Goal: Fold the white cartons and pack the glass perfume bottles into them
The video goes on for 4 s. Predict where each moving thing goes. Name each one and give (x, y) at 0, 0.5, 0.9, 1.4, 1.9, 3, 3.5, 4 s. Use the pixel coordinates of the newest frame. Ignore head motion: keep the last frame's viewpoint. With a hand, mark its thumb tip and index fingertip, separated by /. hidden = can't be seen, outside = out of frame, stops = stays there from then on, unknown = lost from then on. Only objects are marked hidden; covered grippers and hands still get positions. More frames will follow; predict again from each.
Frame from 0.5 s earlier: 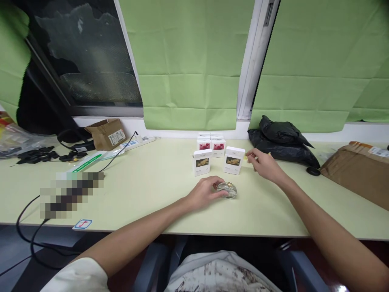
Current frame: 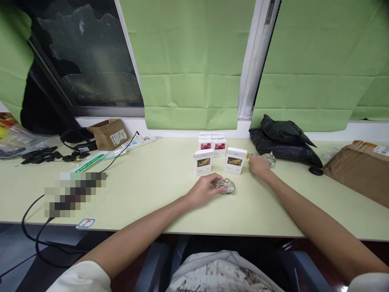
small gold spray nozzle: (250, 161) (228, 177) stops
right hand: (252, 162)/(252, 161) (232, 177)/(225, 176) (233, 180)/(224, 179) (230, 179)/(224, 180) (231, 179)/(224, 179) (229, 180)/(226, 180) (254, 154)/(252, 153) (254, 154)/(253, 152)

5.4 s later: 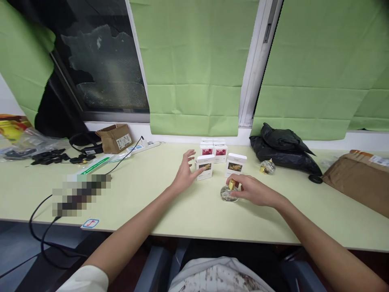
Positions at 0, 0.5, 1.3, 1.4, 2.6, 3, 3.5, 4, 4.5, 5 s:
round glass perfume bottle: (229, 194) (225, 161) (232, 191) (230, 192) (218, 175) hidden hidden hidden hidden hidden
white carton with yellow picture: (205, 167) (217, 174) (208, 171) (207, 171) (216, 180) (212, 175) (213, 178) (217, 179) stops
gold bottle cap: (232, 185) (240, 154) (232, 181) (232, 182) (228, 172) hidden hidden hidden hidden hidden
left hand: (204, 167)/(194, 152) (207, 180)/(213, 176) (204, 172)/(206, 168) (203, 172)/(205, 168) (209, 184)/(212, 178) (208, 174)/(201, 165) (209, 178)/(204, 168) (209, 184)/(210, 174) stops
right hand: (232, 193)/(230, 188) (235, 162)/(235, 154) (230, 184)/(232, 183) (226, 182)/(234, 180) (226, 177)/(224, 173) (231, 161)/(225, 161) (225, 170)/(221, 165) (226, 180)/(225, 176) (228, 181)/(223, 176) (228, 184)/(223, 177)

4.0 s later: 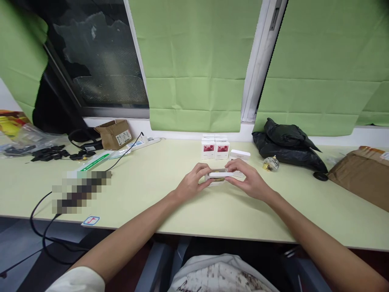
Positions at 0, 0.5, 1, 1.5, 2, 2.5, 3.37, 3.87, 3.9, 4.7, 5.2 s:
round glass perfume bottle: (272, 164) (272, 164) (272, 164) (272, 164) (272, 164) (272, 164) (272, 164) (272, 164) (272, 164) (271, 162) (257, 173)
white carton with yellow picture: (219, 176) (219, 176) (220, 176) (216, 176) (218, 177) (219, 186) (219, 183) (211, 166) (210, 165) (209, 153) (209, 153)
left hand: (211, 181)/(211, 172) (211, 182)/(212, 176) (212, 182)/(213, 173) (211, 177)/(209, 173) (220, 186)/(215, 166) (224, 193)/(226, 174) (223, 191)/(226, 171) (210, 166)/(209, 158) (210, 164)/(208, 157) (224, 178)/(224, 169) (232, 191)/(229, 170)
right hand: (229, 177)/(228, 173) (231, 179)/(225, 174) (230, 181)/(225, 175) (228, 180)/(221, 171) (231, 174)/(221, 166) (232, 178)/(230, 176) (224, 174)/(225, 171) (234, 159)/(236, 159) (238, 159)/(241, 158) (271, 163)/(277, 159) (262, 176)/(260, 169)

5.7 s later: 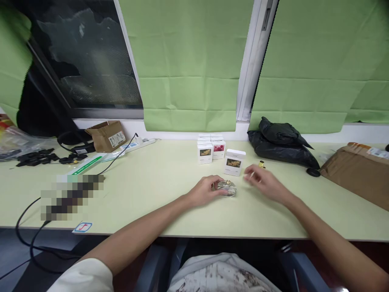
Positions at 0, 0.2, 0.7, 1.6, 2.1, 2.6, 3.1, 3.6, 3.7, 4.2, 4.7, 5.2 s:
round glass perfume bottle: (227, 189) (226, 188) (226, 187) (225, 187) (226, 186) (226, 187) (226, 186) (253, 190) (258, 181) (232, 168) (234, 171) (235, 181)
white carton with yellow picture: (233, 163) (233, 163) (233, 163) (233, 163) (233, 163) (233, 163) (233, 163) (234, 162) (234, 164) (233, 180) (226, 177) (228, 176)
gold bottle cap: (261, 163) (261, 163) (261, 163) (261, 163) (259, 163) (229, 175) (228, 179) (257, 182) (266, 171) (250, 165) (250, 168) (248, 170)
small gold spray nozzle: hidden (265, 166) (244, 172) (228, 179) (228, 178) hidden hidden hidden hidden hidden hidden hidden
left hand: (229, 193)/(226, 185) (229, 191)/(226, 184) (229, 190)/(226, 182) (229, 191)/(227, 184) (229, 191)/(226, 182) (229, 190)/(227, 183) (226, 189)/(225, 179) (236, 161)/(233, 151) (234, 164)/(232, 159) (218, 183)/(224, 180) (216, 179)/(219, 181) (221, 181)/(220, 186)
right hand: (248, 176)/(247, 174) (262, 166)/(266, 165) (248, 174)/(246, 173) (231, 181)/(230, 177) (259, 164)/(259, 162) (234, 176)/(230, 174) (229, 190)/(229, 180) (257, 186)/(253, 182) (262, 177)/(260, 172) (243, 171)/(245, 162) (238, 169)/(247, 169) (234, 171)/(243, 176)

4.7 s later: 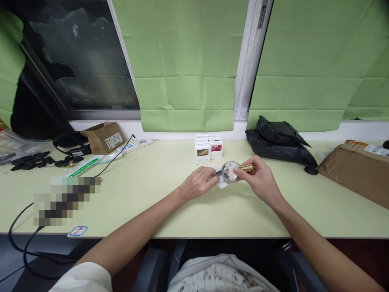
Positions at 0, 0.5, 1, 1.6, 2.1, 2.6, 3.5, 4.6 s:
round glass perfume bottle: (230, 172) (232, 182) (227, 180) (213, 166) (218, 169) (223, 174) hidden hidden
gold bottle cap: (247, 168) (245, 171) (240, 176) hidden hidden hidden hidden hidden
left hand: (214, 180)/(217, 182) (219, 182)/(218, 187) (220, 183)/(219, 185) (218, 173)/(205, 164) (217, 173)/(207, 166) (222, 181)/(219, 160) (218, 177)/(220, 173) (219, 178)/(219, 175)
right hand: (235, 170)/(244, 169) (231, 172)/(241, 176) (227, 171)/(240, 178) (219, 159)/(219, 157) (214, 165)/(219, 173) (234, 173)/(229, 169) (235, 172)/(232, 170) (231, 181)/(228, 173)

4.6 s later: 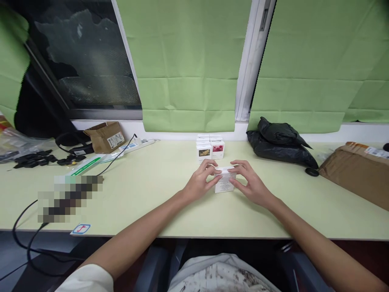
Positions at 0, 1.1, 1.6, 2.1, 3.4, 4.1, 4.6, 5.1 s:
white carton with yellow picture: (224, 180) (221, 154) (216, 147) (216, 147) stops
group of white cartons with red pictures: (211, 146) (211, 146) (209, 134) (209, 136) (211, 140) stops
right hand: (232, 181)/(229, 173) (216, 161)/(221, 143) (212, 154)/(216, 138) (212, 156)/(217, 147) (236, 187)/(233, 172) stops

